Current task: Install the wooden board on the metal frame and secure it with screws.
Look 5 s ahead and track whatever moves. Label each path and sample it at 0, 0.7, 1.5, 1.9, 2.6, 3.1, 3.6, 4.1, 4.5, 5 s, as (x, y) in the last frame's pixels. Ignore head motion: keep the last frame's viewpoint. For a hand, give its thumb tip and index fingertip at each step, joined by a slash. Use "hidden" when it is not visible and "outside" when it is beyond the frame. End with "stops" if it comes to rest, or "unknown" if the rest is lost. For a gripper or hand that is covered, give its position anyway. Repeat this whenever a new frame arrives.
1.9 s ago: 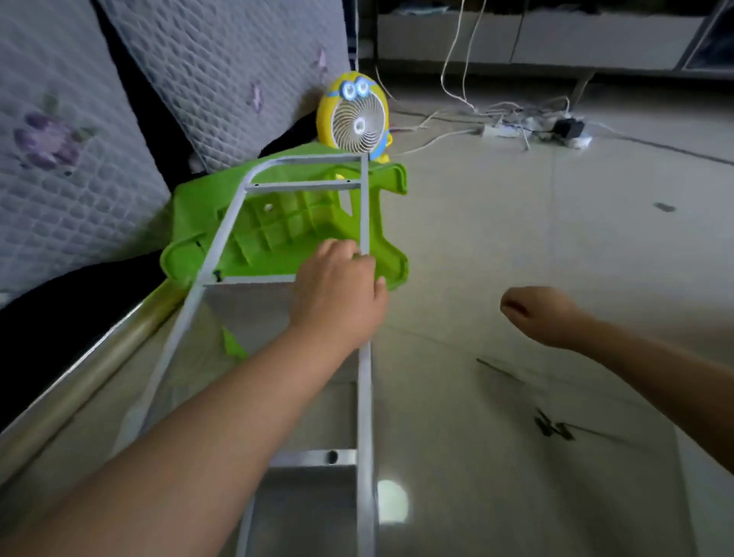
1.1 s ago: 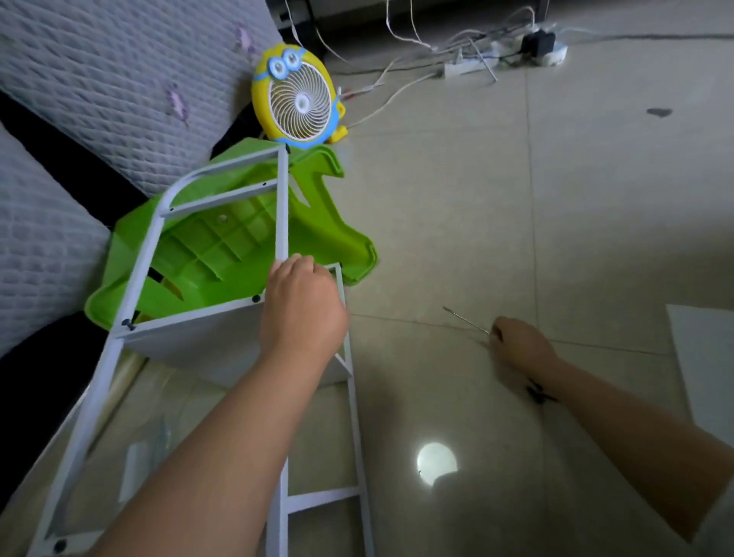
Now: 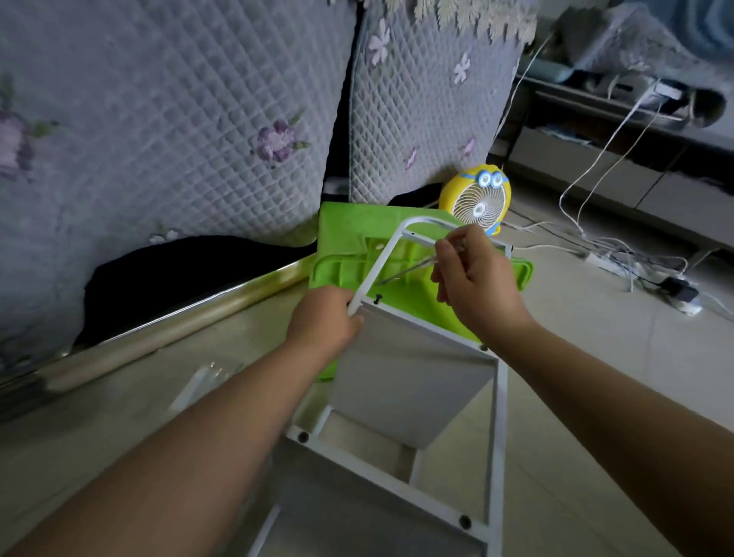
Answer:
small clear-handled screwdriver: (424, 263) (405, 260) (401, 258) (387, 258) (387, 259) (385, 267) (390, 270) (391, 279) (389, 277) (389, 273)
left hand: (361, 311)/(357, 310) (344, 302)/(337, 312) (339, 301)/(327, 312) (342, 301)/(327, 312) (342, 307)/(327, 322) (337, 313)/(327, 324) (339, 315)/(327, 326) (350, 318)/(337, 331) (338, 321)/(328, 330) (341, 324)/(333, 334)
right hand: (434, 237)/(439, 252) (411, 230)/(416, 243) (395, 223)/(415, 242) (391, 213)/(408, 226) (379, 207)/(398, 212) (373, 239)/(382, 232) (386, 253)/(382, 232) (383, 253)/(395, 242) (384, 251)/(421, 260) (388, 252)/(385, 245)

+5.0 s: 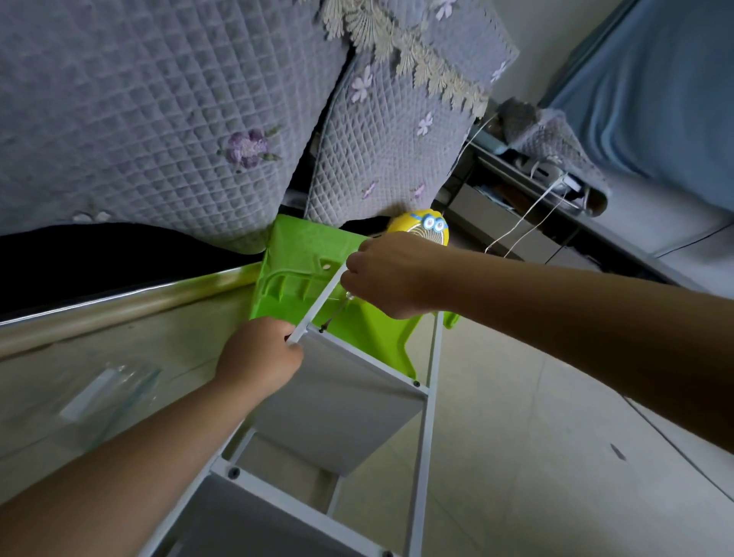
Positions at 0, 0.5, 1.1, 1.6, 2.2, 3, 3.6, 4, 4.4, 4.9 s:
small clear-handled screwdriver: (346, 301) (358, 301) (350, 307) (352, 303) (345, 311) (358, 312) (342, 320) (344, 311) (348, 318) (337, 315)
left hand: (291, 343)/(281, 351) (298, 342)/(283, 350) (301, 337)/(291, 332) (298, 345)/(289, 350) (292, 341)/(295, 326) (295, 342)/(286, 341) (297, 355)/(286, 354) (292, 348)/(297, 337) stops
right hand: (352, 283)/(348, 274) (356, 290)/(385, 300) (366, 282)/(379, 288) (360, 291)/(379, 303) (361, 287)/(374, 295) (375, 286)/(376, 288) (344, 291)/(367, 294) (351, 294)/(373, 295) (376, 302)/(390, 312) (336, 294)/(352, 301)

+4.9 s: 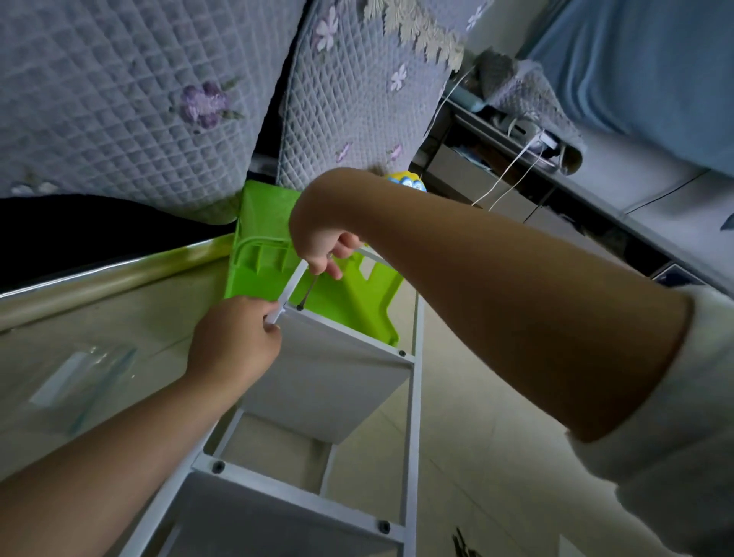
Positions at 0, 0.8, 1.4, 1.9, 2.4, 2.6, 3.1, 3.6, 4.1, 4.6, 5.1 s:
white metal shelf frame with boards: (313, 404) (316, 408) (316, 414) (315, 411) (314, 412) (315, 409) (324, 416) (343, 397) (347, 396) (327, 441) (249, 531)
small clear-handled screwdriver: (313, 279) (324, 284) (327, 286) (315, 289) (327, 293) (340, 302) (470, 326) (453, 473) (455, 484) (457, 495) (457, 495)
black screw: (299, 307) (298, 306) (305, 306) (305, 309) (305, 310) (303, 308) (284, 306) (265, 303) (245, 300) (245, 300) hidden
left hand: (268, 315)/(273, 302) (275, 320)/(273, 297) (280, 322)/(275, 313) (278, 324)/(270, 318) (271, 330)/(269, 321) (269, 332)/(265, 317) (315, 337)/(290, 326) (413, 386)/(421, 336) (411, 397)/(409, 355) (338, 434)/(341, 412) (227, 372)/(256, 344)
right hand: (310, 257)/(328, 264) (323, 267)/(338, 256) (346, 259)/(348, 254) (311, 266)/(325, 251) (332, 269)/(356, 287) (346, 283)/(374, 309) (477, 331)/(464, 334) (463, 477)/(455, 474) (447, 465)/(444, 464) (403, 361)/(411, 348) (343, 370)/(357, 362)

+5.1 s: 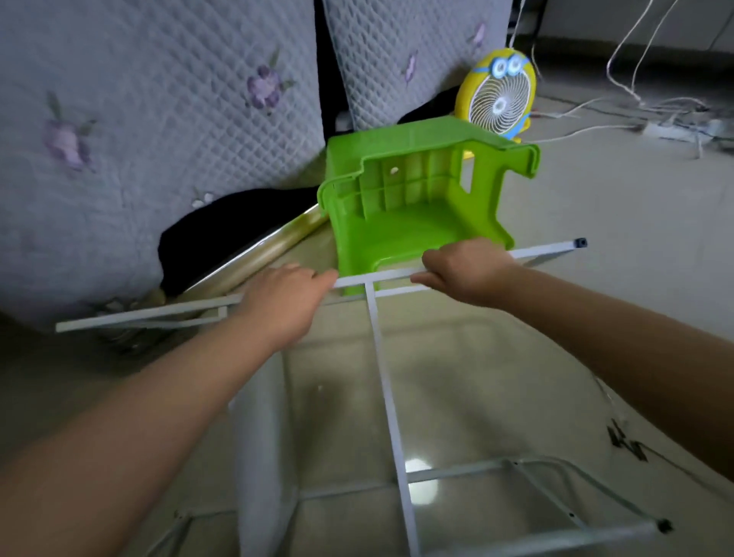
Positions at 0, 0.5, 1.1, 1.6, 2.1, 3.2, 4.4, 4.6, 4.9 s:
white metal shelf frame with boards: (361, 390) (343, 414) (347, 389) (370, 329) (389, 333) (413, 317) (422, 306) (407, 310) (397, 332)
black screw: hidden hidden hidden hidden hidden hidden (639, 322) (659, 221) (522, 213)
left hand: (315, 282)/(335, 260) (353, 497)/(356, 459) (356, 338)/(314, 348) (414, 250)/(385, 241) (411, 261)/(403, 249) (587, 285)/(589, 270) (591, 281)/(596, 238) (581, 261)/(570, 227) (461, 258)/(441, 253)
right hand: (410, 267)/(430, 261) (407, 402)/(403, 379) (394, 338)/(438, 343) (442, 230)/(443, 238) (560, 237)/(555, 245) (616, 439)/(608, 438) (651, 329)/(642, 314) (671, 235)/(657, 216) (536, 205)/(515, 206)

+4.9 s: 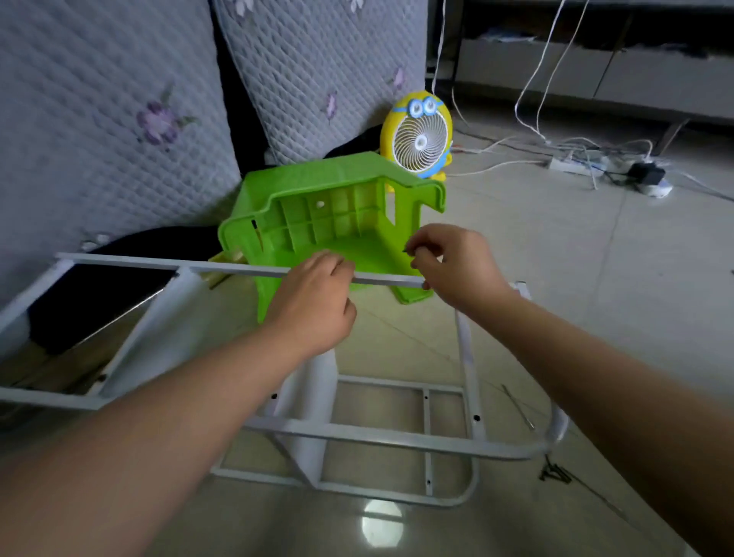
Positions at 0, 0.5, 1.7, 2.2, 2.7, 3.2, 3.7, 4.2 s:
black screw: (408, 251) (304, 276) (299, 281) (301, 285) (304, 284) (302, 284) (294, 280) (301, 283)
left hand: (349, 301)/(338, 293) (300, 279)/(307, 271) (299, 287)/(326, 279) (297, 288)/(317, 281) (296, 284)/(313, 280) (294, 280)/(313, 276) (289, 277)/(300, 263) (290, 276)/(302, 262)
right hand: (419, 244)/(403, 245) (321, 271)/(316, 272) (314, 280)/(317, 284) (320, 276)/(317, 276) (306, 282)/(318, 284) (308, 276)/(324, 278) (303, 268)/(314, 263) (312, 276)/(317, 277)

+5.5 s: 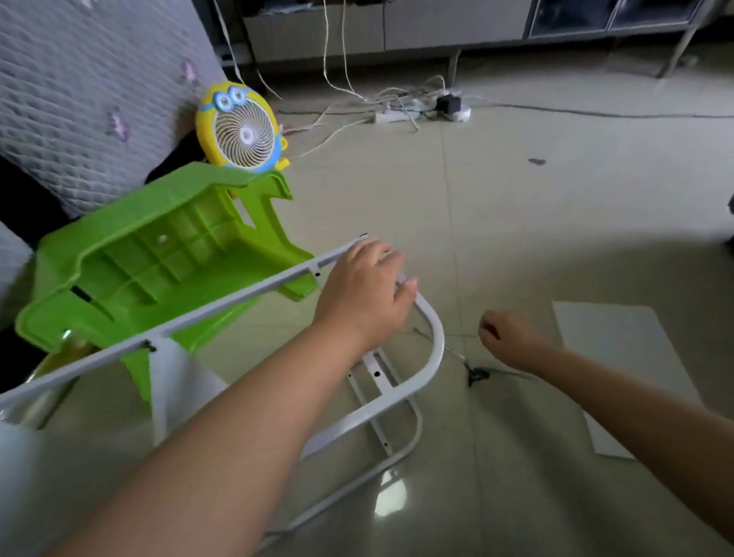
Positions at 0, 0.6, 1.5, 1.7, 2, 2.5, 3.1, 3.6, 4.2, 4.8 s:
white metal shelf frame with boards: (189, 408) (207, 379) (182, 449) (188, 453) (200, 437) (203, 440) (201, 438) stops
small clear-handled screwdriver: (447, 349) (440, 347) (239, 270) (155, 308) (145, 296) (155, 296) (132, 301) (119, 311) (88, 307) (101, 307)
black screw: (150, 346) (150, 346) (150, 346) (150, 346) (150, 346) (152, 343) (133, 353) (129, 354) (130, 353) (141, 350)
left hand: (411, 278)/(389, 274) (405, 259)/(385, 247) (145, 358)/(143, 368) (124, 369)/(119, 339) (102, 356)/(127, 338) (100, 351)/(125, 336) (102, 351)/(126, 338) (101, 348)/(123, 330) (99, 356)/(124, 331) (94, 362)/(118, 322)
right hand: (480, 323)/(484, 330) (455, 346)/(450, 341) (231, 272)/(228, 265) (169, 293)/(152, 300) (152, 282)/(146, 288) (161, 279)/(157, 283) (128, 284)/(140, 284) (103, 304)/(119, 306) (74, 283)/(56, 286) (22, 293)/(76, 258)

